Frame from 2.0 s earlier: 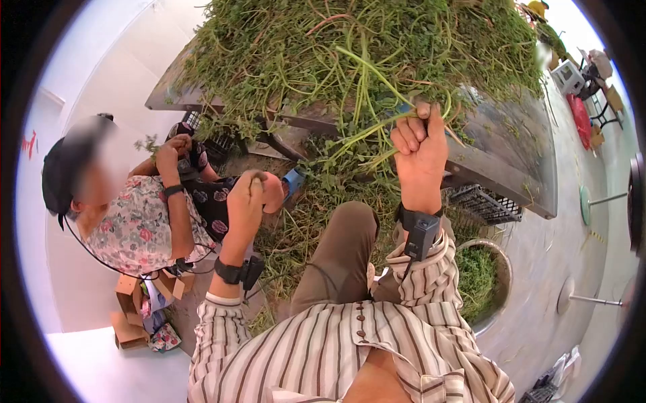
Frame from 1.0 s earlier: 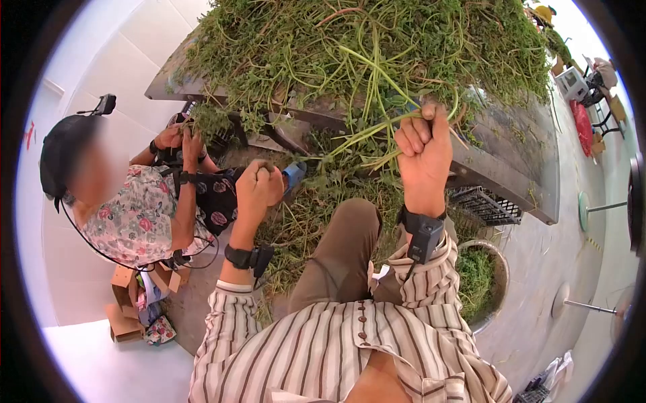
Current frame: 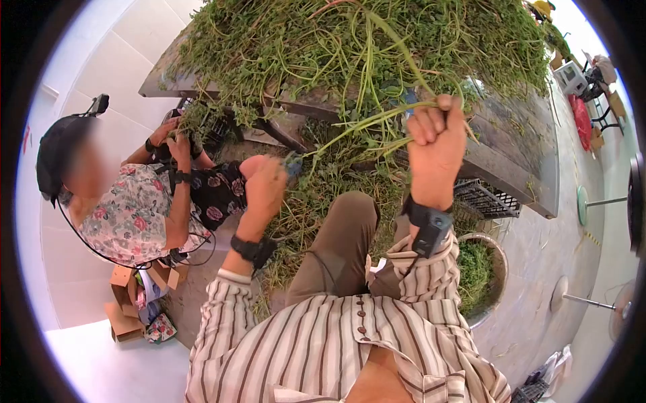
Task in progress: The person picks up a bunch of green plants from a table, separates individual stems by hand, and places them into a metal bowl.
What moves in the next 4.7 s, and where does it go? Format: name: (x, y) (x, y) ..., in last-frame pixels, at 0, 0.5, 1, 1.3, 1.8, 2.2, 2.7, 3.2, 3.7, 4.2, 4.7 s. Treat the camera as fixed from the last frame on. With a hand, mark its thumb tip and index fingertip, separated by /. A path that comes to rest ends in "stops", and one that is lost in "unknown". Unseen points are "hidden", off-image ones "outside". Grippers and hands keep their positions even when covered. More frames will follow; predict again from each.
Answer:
bunch of green plant stems: (412, 107) (403, 108) (400, 113) (398, 114) (486, 129) (547, 231) (511, 282) (491, 281) (479, 296) (507, 302) (496, 297)
thin leafy green stem: hidden hidden hidden hidden (201, 201) (263, 174) (321, 178) (461, 204) (503, 253) hidden hidden
left hand: (285, 169)/(283, 165) (315, 154)/(310, 143) (312, 171)/(308, 166) (274, 191)/(272, 189) (203, 200)/(212, 199) (260, 177)/(270, 187) (321, 185)/(325, 195) (454, 221)/(456, 219) (496, 251)/(511, 250) (495, 264)/(502, 260) (508, 248)/(507, 243)
right hand: (457, 98)/(442, 109) (452, 96)/(440, 108) (442, 99)/(430, 109) (435, 100)/(423, 111) (519, 145)/(508, 141) (563, 240)/(548, 229) (512, 274)/(499, 282) (483, 285)/(483, 289) (472, 314)/(479, 310) (497, 319)/(503, 318) (476, 317)/(485, 316)

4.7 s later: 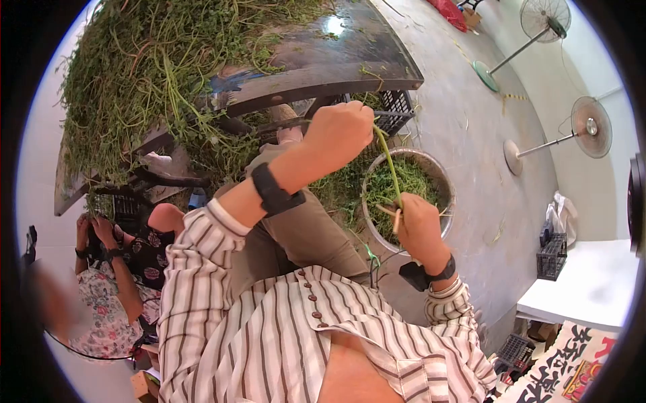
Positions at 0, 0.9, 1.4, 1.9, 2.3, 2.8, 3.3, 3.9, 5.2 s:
bunch of green plant stems: (395, 181) (398, 182) (404, 166) (402, 170) (401, 168) (396, 171) (435, 137) (433, 130) (419, 176)
left hand: (368, 130)/(360, 125) (386, 198)/(369, 191) (365, 161)/(357, 160) (389, 174)/(387, 167) (392, 168)/(388, 161) (382, 174)/(378, 172) (421, 142)/(421, 156) (379, 111)/(388, 93) (158, 160)/(166, 159)
right hand: (394, 214)/(401, 207) (399, 193)/(405, 189) (412, 187)/(414, 187) (407, 186)/(408, 184) (405, 186)/(405, 176) (401, 184)/(400, 175) (441, 146)/(427, 149) (443, 153)/(436, 157) (424, 160)/(419, 162)

